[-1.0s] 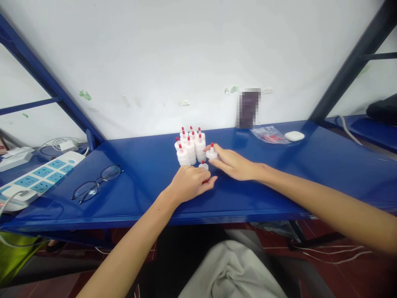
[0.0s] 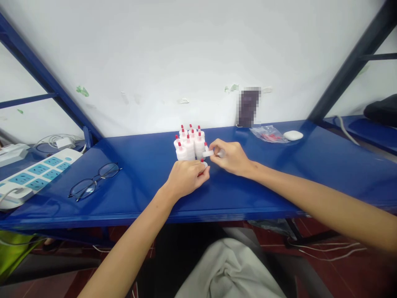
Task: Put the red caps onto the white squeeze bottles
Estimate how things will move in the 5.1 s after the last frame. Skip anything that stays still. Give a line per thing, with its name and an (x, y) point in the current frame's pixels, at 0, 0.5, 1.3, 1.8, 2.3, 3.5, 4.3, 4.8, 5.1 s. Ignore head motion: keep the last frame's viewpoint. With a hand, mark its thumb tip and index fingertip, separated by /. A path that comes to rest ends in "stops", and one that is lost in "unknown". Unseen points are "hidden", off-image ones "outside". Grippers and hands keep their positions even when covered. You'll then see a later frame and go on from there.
white squeeze bottle: (217, 153) hidden hidden hidden hidden (225, 158) (228, 153) stops
right hand: (213, 155)/(210, 152) (209, 162)/(205, 161) (210, 162)/(205, 162) (209, 166)/(204, 164) (213, 167)/(219, 178) (220, 147)/(218, 155) (223, 143)/(221, 145) (218, 145)/(213, 148) (217, 142)/(217, 148)

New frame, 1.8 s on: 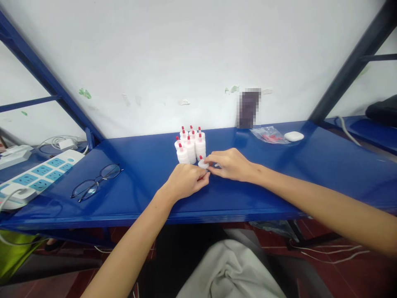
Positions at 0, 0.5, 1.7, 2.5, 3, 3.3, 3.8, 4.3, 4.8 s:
white squeeze bottle: hidden hidden (226, 159) (228, 154) (225, 155) (226, 155) (229, 161) (217, 162) (218, 173)
small red cap: hidden hidden hidden hidden hidden hidden hidden (200, 169) (206, 175)
right hand: (209, 167)/(205, 165) (213, 168)/(220, 179) (220, 148)/(218, 156) (223, 144)/(222, 147) (218, 146)/(214, 149) (218, 143)/(217, 149) (223, 152)/(220, 161) (211, 168)/(205, 163) (212, 183)/(214, 178)

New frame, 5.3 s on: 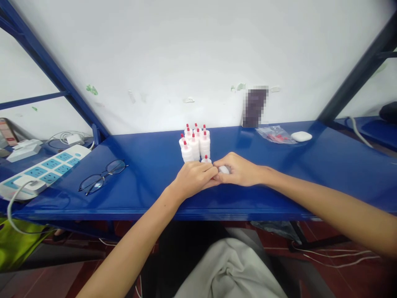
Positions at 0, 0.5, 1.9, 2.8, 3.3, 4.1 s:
white squeeze bottle: (223, 170) (223, 165) (218, 154) (225, 156) (225, 159) (220, 175)
small red cap: (213, 170) (215, 167) (213, 144) hidden hidden (210, 177)
left hand: (225, 178)/(210, 178) (220, 172)/(205, 176) (217, 175)/(206, 182) (211, 163)/(210, 168) (213, 165)/(210, 169) (224, 177)/(208, 176)
right hand: (212, 179)/(225, 179) (217, 165)/(223, 174) (214, 159)/(212, 156) (220, 160)/(212, 148) (220, 164)/(216, 162) (215, 186)/(215, 184)

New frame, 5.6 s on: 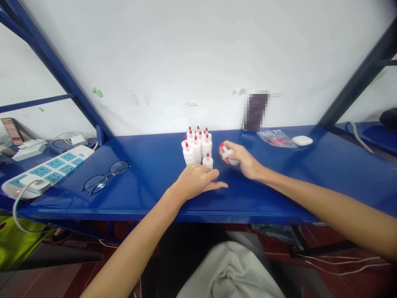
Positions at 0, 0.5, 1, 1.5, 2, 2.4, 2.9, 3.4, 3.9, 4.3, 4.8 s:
white squeeze bottle: (231, 156) (211, 154) (230, 160) (218, 156) (219, 162) (219, 163) (220, 165) (217, 148) hidden hidden hidden
small red cap: (222, 145) (211, 146) (213, 152) (215, 160) (218, 168) (220, 169) (215, 156) (211, 144) hidden hidden hidden
left hand: (228, 187)/(209, 181) (226, 186)/(216, 183) (218, 174)/(224, 173) (218, 168)/(218, 164) (217, 169)/(219, 166) (216, 170)/(219, 167) (215, 169)/(218, 165) (205, 161)/(205, 146) (204, 162)/(204, 170) (205, 163)/(202, 171) (199, 157)/(201, 154)
right hand: (226, 154)/(224, 157) (208, 162)/(205, 150) (227, 161)/(221, 153) (217, 164)/(210, 164) (217, 173)/(212, 170) (217, 172)/(214, 174) (217, 172)/(208, 155) (214, 156)/(214, 145) (209, 157)/(208, 149) (209, 159)/(208, 154) (210, 155)/(209, 151)

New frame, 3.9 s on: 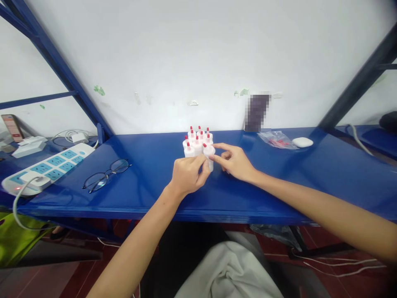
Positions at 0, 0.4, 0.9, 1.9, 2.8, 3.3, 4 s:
white squeeze bottle: (209, 160) (209, 160) (208, 161) (207, 170) (199, 179) (195, 186) (195, 189)
small red cap: hidden hidden hidden (209, 155) (214, 172) (211, 186) (207, 184)
left hand: (205, 162)/(204, 169) (206, 162)/(203, 171) (200, 157)/(202, 154) (185, 169)/(178, 185) (203, 180)/(204, 170) (201, 192)/(202, 182) (207, 192)/(200, 189)
right hand: (210, 157)/(209, 148) (210, 158)/(209, 154) (211, 155)/(210, 151) (207, 169)/(205, 161) (206, 188)/(200, 173) (209, 195)/(209, 183) (208, 185)/(211, 191)

